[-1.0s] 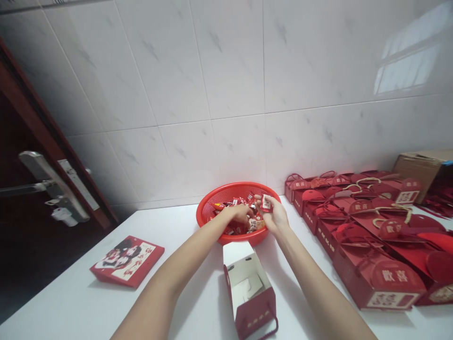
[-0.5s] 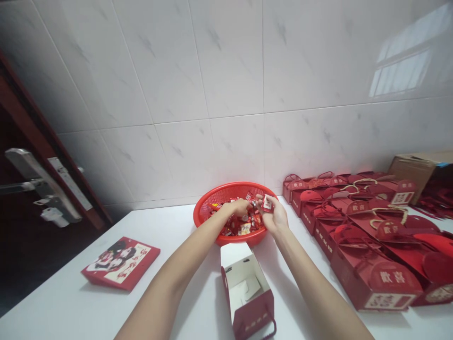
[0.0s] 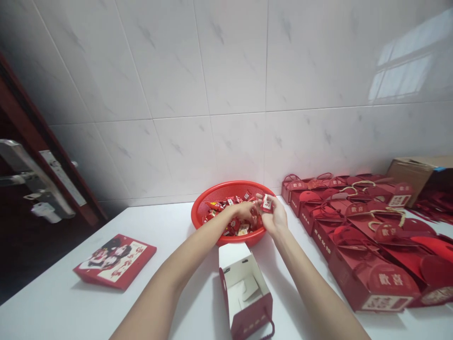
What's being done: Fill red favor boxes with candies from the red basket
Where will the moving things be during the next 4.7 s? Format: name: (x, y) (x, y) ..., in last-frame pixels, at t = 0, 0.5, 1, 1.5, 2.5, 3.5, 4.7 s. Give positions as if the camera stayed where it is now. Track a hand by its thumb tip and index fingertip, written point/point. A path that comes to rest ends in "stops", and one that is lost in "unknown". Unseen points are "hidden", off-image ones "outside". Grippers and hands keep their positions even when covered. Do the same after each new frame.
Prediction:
left hand: (255, 215)/(256, 212) (255, 197)/(252, 198) (249, 194)/(250, 195) (251, 206)/(246, 209) (256, 192)/(251, 197) (253, 206)/(253, 205) (247, 197)/(250, 187)
right hand: (264, 195)/(265, 195) (261, 192)/(264, 193) (258, 194)/(263, 195) (260, 196)/(265, 197) (254, 199)/(260, 196) (257, 197)/(262, 194) (254, 199)/(260, 194)

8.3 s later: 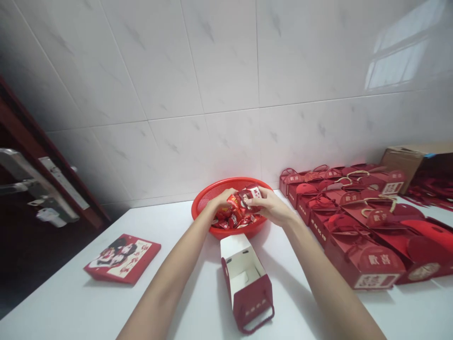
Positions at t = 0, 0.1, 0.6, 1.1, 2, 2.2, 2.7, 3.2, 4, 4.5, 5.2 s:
red favor box with cord handles: (246, 280) (246, 280) (249, 300) (245, 300) (250, 285) (257, 271) (264, 287) (266, 284) (264, 279) (263, 277) (267, 287)
bunch of red and white wrapped candies: (246, 198) (244, 205) (238, 258) (247, 302) (247, 302) (247, 302) hidden hidden hidden hidden hidden
left hand: (239, 206)/(239, 206) (239, 208)/(240, 209) (226, 265)/(236, 265) (221, 288)/(237, 270) (241, 279)/(250, 241) (245, 275)/(254, 245) (263, 297)/(267, 275) (266, 279)/(263, 254) (261, 274)/(260, 254) (261, 271)/(261, 255) (224, 240)/(235, 222)
right hand: (244, 204)/(247, 198) (244, 219)/(243, 209) (243, 274)/(234, 261) (259, 267)/(240, 254) (279, 300)/(263, 245) (275, 262)/(268, 235) (269, 262)/(264, 237) (273, 257)/(264, 261) (272, 251)/(291, 269) (275, 250)/(289, 267) (297, 240)/(293, 234)

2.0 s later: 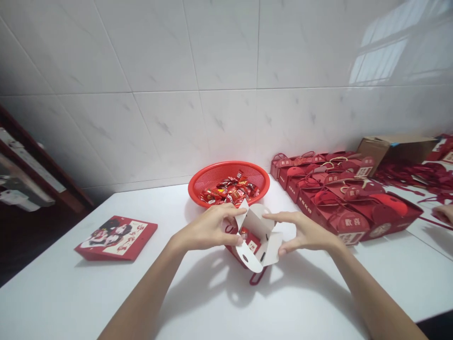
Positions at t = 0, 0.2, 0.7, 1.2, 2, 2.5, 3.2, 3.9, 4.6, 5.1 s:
red favor box with cord handles: (253, 245) (258, 235) (265, 245) (266, 244) (262, 242) (262, 240) (272, 241) (245, 241) (256, 231) (262, 239)
left hand: (245, 240)/(250, 212) (248, 239)/(253, 216) (266, 251)/(267, 237) (265, 241)/(261, 223) (260, 238)/(257, 224) (260, 236)/(258, 225) (233, 206)/(240, 193) (247, 218)/(235, 183) (259, 229)/(253, 202) (263, 240)/(258, 225)
right hand: (277, 254)/(261, 216) (272, 227)/(266, 207) (267, 228)/(263, 208) (271, 223)/(262, 228) (269, 220)/(284, 234) (273, 217)/(283, 231) (294, 206)/(289, 203) (247, 197)/(247, 189) (252, 201)/(256, 183) (264, 216)/(264, 211)

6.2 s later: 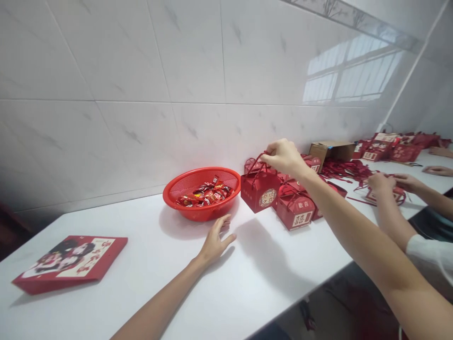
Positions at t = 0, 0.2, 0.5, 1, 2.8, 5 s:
red favor box with cord handles: (259, 190) (287, 185) (371, 210) (351, 213) (336, 211) (336, 211)
left hand: (235, 233)/(232, 216) (234, 233)/(233, 218) (234, 232)/(234, 221) (234, 232)/(235, 223) (176, 247)/(186, 241) (166, 267)/(168, 238)
right hand: (265, 157)/(266, 162) (300, 142)/(302, 147) (365, 159)/(368, 164) (365, 187)/(364, 188) (244, 237)/(238, 231) (241, 240)/(236, 229)

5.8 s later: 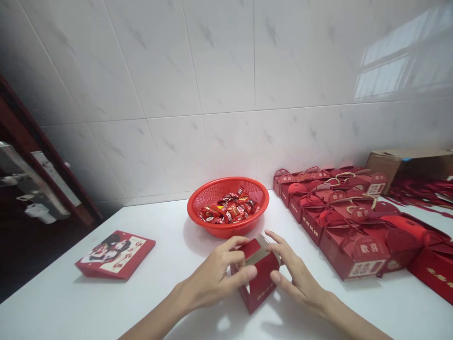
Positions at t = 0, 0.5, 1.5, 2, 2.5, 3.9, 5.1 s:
bunch of red dotted candy packets: hidden hidden hidden hidden (253, 179) (292, 228) (288, 238)
left hand: (257, 274)/(246, 282) (243, 261)/(242, 230) unknown
right hand: (272, 271)/(262, 250) (276, 253)/(265, 238) unknown

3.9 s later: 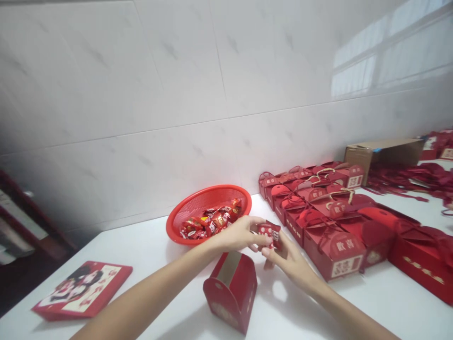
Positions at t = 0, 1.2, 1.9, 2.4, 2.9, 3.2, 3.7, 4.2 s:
bunch of red dotted candy packets: (268, 235) (266, 246) stops
left hand: (277, 242)/(276, 239) (236, 218)/(235, 210) (228, 223)/(234, 214) (220, 217)/(225, 209) (221, 220)/(231, 211) (223, 212)/(231, 203) (219, 215)/(226, 211) (221, 217)/(220, 214)
right hand: (262, 246)/(259, 228) (266, 240)/(261, 253) (260, 241)/(256, 250) (260, 242)/(255, 247) (261, 240)/(257, 242) stops

